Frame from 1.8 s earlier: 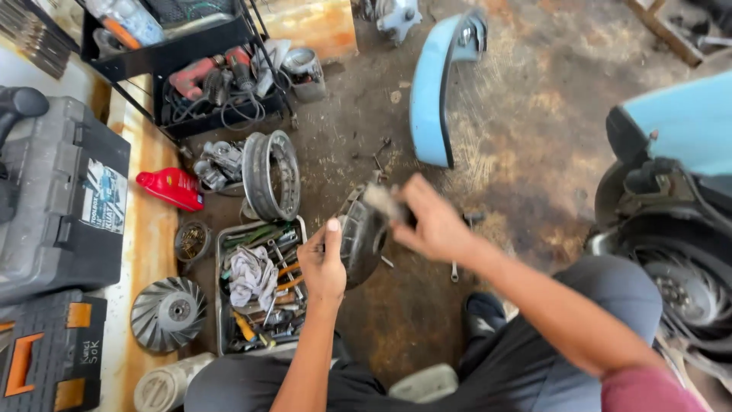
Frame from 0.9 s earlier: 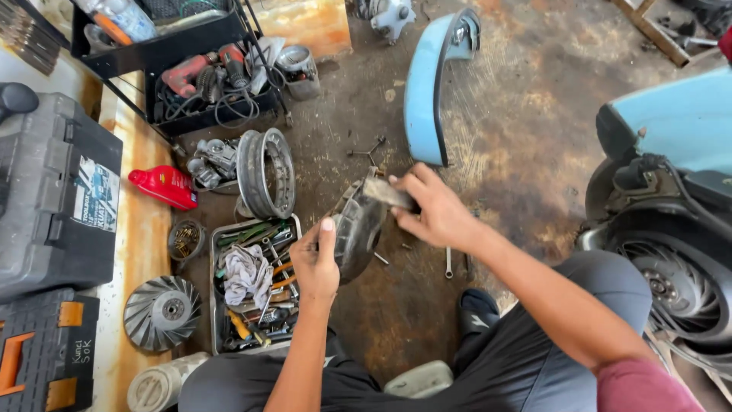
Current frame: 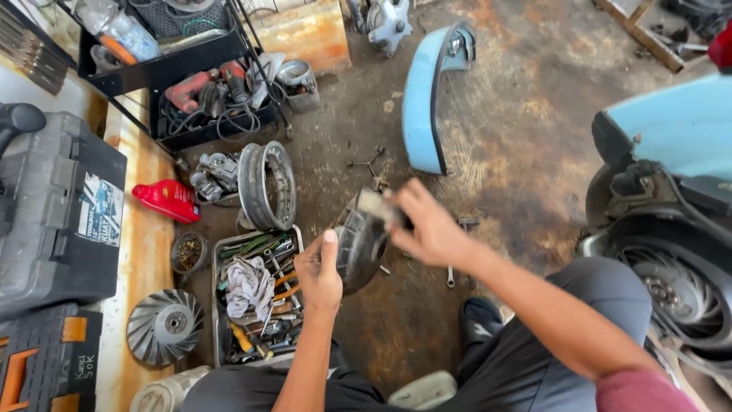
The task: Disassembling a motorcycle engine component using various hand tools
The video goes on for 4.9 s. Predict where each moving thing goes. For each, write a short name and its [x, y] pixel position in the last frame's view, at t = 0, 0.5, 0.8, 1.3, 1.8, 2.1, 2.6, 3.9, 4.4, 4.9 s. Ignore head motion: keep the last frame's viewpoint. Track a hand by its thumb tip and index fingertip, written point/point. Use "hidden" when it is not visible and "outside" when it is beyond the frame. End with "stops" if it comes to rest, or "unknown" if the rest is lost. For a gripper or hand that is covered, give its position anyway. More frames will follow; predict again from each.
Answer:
wooden-handled wire brush: [389, 212] [392, 203] [399, 193] [401, 192] [404, 198] [417, 188] [412, 193] [421, 179] [418, 186] [416, 192]
left hand: [330, 224]/[339, 267] [331, 225]/[337, 267] [339, 228]/[347, 264] [337, 223]/[347, 260] [333, 225]/[336, 266] [327, 229]/[332, 265] [310, 235]/[336, 232] [335, 242]/[348, 246] [334, 246]/[343, 248] [330, 244]/[341, 248]
right hand: [392, 229]/[388, 207] [394, 217]/[391, 195] [397, 208]/[398, 184] [399, 207]/[401, 184] [401, 214]/[403, 186] [412, 204]/[415, 178] [409, 206]/[405, 175] [420, 190]/[411, 162] [421, 191]/[410, 172] [419, 195]/[409, 177]

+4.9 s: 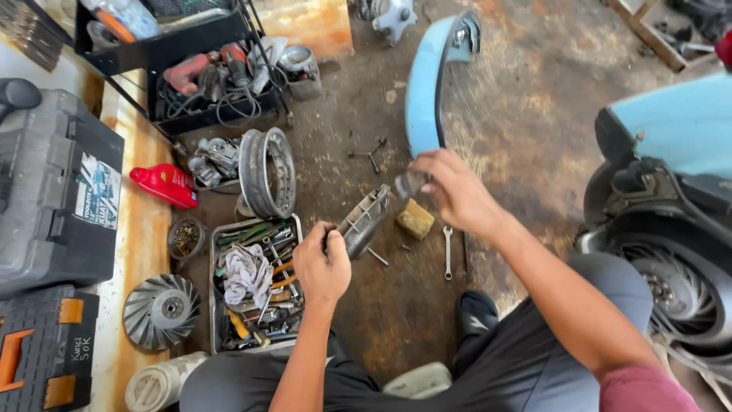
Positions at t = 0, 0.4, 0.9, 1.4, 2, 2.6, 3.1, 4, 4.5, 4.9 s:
round ribbed metal engine cover: [363, 222] [360, 222] [360, 224] [362, 226] [364, 228] [357, 233] [354, 228] [355, 217] [346, 216] [347, 212]
wooden-handled wire brush: [416, 181] [414, 177] [408, 182] [409, 189] [407, 197] [401, 206] [380, 211] [384, 214] [385, 216] [381, 229]
left hand: [329, 233]/[340, 237] [339, 239]/[342, 237] [338, 237]/[338, 237] [334, 238]/[341, 239] [323, 240]/[335, 239] [330, 241]/[338, 246] [330, 235]/[340, 233] [365, 249]/[355, 224] stops
right hand: [419, 184]/[409, 165] [422, 177]/[409, 166] [428, 177]/[406, 169] [409, 200]/[402, 177] [417, 196]/[401, 184] [400, 219]/[389, 217] [387, 231]/[378, 215] [392, 241]/[392, 228] [396, 238]/[396, 228] [390, 245]/[386, 236]

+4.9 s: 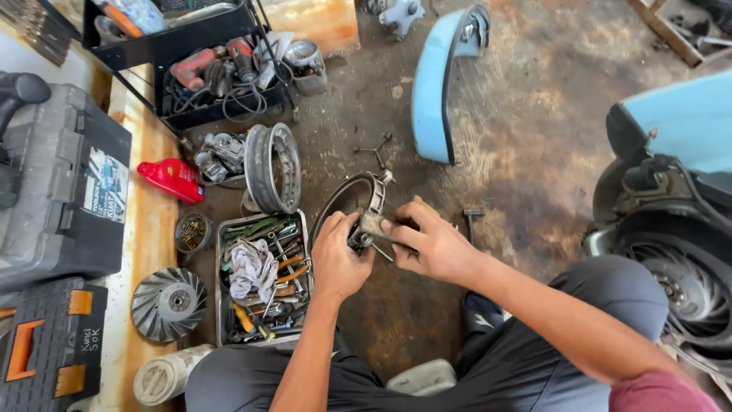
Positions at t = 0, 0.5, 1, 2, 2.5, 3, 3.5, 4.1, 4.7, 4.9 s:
round ribbed metal engine cover: [352, 211] [359, 211] [358, 216] [363, 220] [358, 220] [359, 221] [361, 224] [368, 222] stops
wooden-handled wire brush: [387, 228] [394, 216] [399, 203] [418, 189] [409, 199] [411, 199] [415, 196] stops
left hand: [369, 244]/[360, 218] [371, 249]/[367, 228] [372, 254]/[366, 227] [372, 253]/[370, 231] [373, 257]/[369, 231] [373, 258]/[371, 238] [373, 259]/[368, 231] stops
right hand: [396, 245]/[391, 236] [404, 237]/[403, 227] [406, 224]/[406, 212] [416, 210]/[407, 210] [415, 222]/[393, 226] [420, 220]/[399, 224] [419, 220]/[406, 214] [418, 212]/[402, 215] [420, 213]/[407, 215] [418, 208]/[403, 215]

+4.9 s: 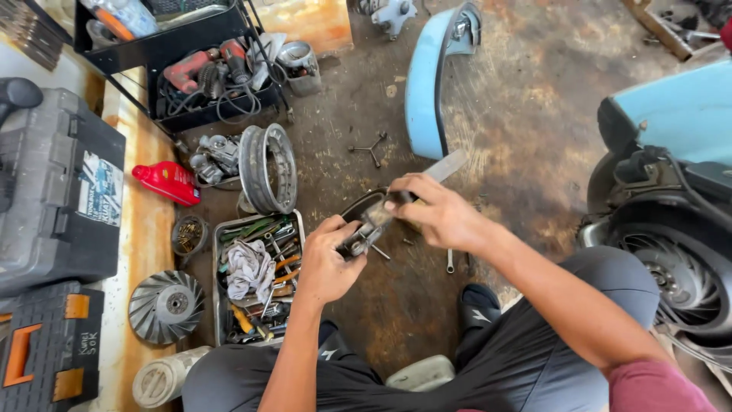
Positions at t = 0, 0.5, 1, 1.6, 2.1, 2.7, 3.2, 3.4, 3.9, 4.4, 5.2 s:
round ribbed metal engine cover: [363, 223] [365, 226] [366, 225] [363, 224] [363, 220] [365, 225] [364, 223] [363, 222] [378, 231] [383, 243] [354, 220]
wooden-handled wire brush: [408, 193] [412, 189] [418, 179] [408, 194] [406, 197] [423, 180] [422, 184] [427, 179] [427, 189] [427, 201] [421, 187]
left hand: [365, 254]/[364, 229] [367, 255]/[367, 234] [367, 253]/[367, 232] [366, 254]/[366, 234] [369, 255]/[367, 233] [367, 256]/[367, 231] [369, 256]/[366, 228] [366, 255]/[364, 232] [364, 252]/[363, 237] [372, 237]/[371, 238] [373, 239]/[355, 234]
right hand: [410, 206]/[396, 213] [415, 205]/[401, 205] [415, 200]/[404, 196] [410, 212]/[396, 215] [411, 213]/[391, 221] [433, 190]/[408, 197] [422, 198]/[407, 200] [433, 190]/[412, 196] [431, 180]/[422, 164] [424, 182]/[416, 172] [416, 198]/[393, 190]

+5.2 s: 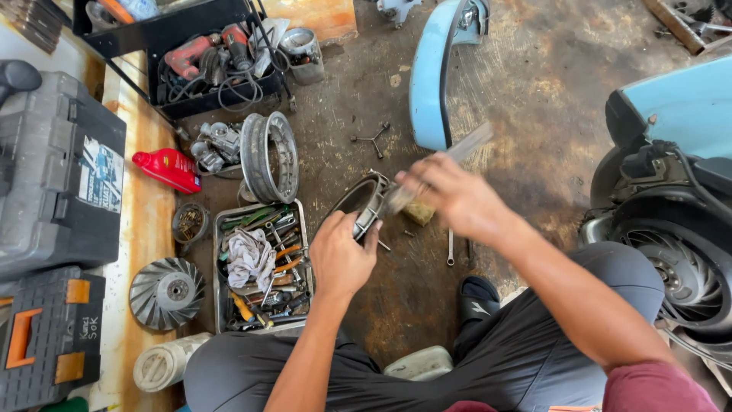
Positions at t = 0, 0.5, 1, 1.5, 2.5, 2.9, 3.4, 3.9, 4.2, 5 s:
round ribbed metal engine cover: [360, 207] [353, 205] [358, 199] [363, 199] [373, 204] [369, 208] [379, 206] [389, 215] [385, 209] [364, 215]
wooden-handled wire brush: [430, 174] [416, 178] [436, 162] [426, 175] [425, 164] [423, 179] [433, 170] [433, 180] [437, 153] [416, 185]
left hand: [379, 227]/[360, 221] [375, 229]/[359, 216] [374, 224]/[357, 216] [379, 229]/[363, 218] [376, 236]/[361, 221] [372, 234]/[359, 221] [364, 230]/[358, 226] [362, 218]/[365, 219] [386, 232]/[365, 229] [376, 230]/[351, 234]
right hand: [424, 185]/[401, 177] [418, 204]/[387, 184] [453, 166]/[417, 153] [439, 181]/[408, 171] [431, 180]/[415, 165] [428, 187]/[411, 165] [444, 163]/[431, 150] [444, 159]/[434, 148] [443, 160]/[434, 132] [421, 201]/[395, 183]

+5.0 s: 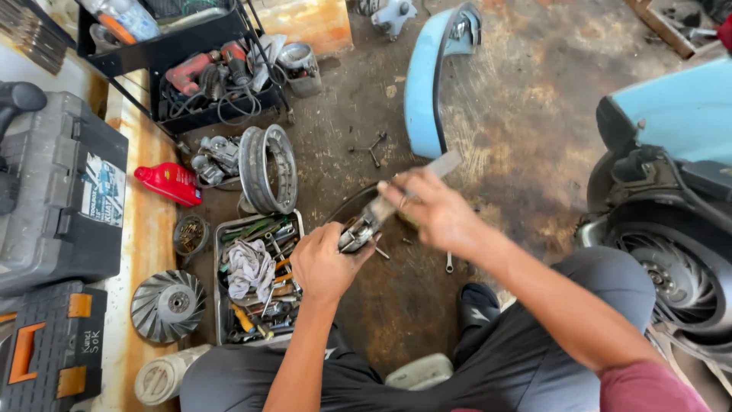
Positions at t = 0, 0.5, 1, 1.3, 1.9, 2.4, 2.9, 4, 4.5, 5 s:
wooden-handled wire brush: [404, 191] [411, 184] [413, 184] [412, 186] [414, 180] [416, 173] [421, 155] [398, 160] [409, 190] [423, 193]
right hand: [410, 206]/[383, 189] [405, 208]/[390, 179] [408, 198]/[395, 179] [423, 228]/[389, 189] [425, 195]/[399, 172] [427, 185]/[398, 167] [432, 166]/[420, 143] [397, 171]/[394, 154] [409, 201]/[398, 172] [426, 172]/[415, 158]

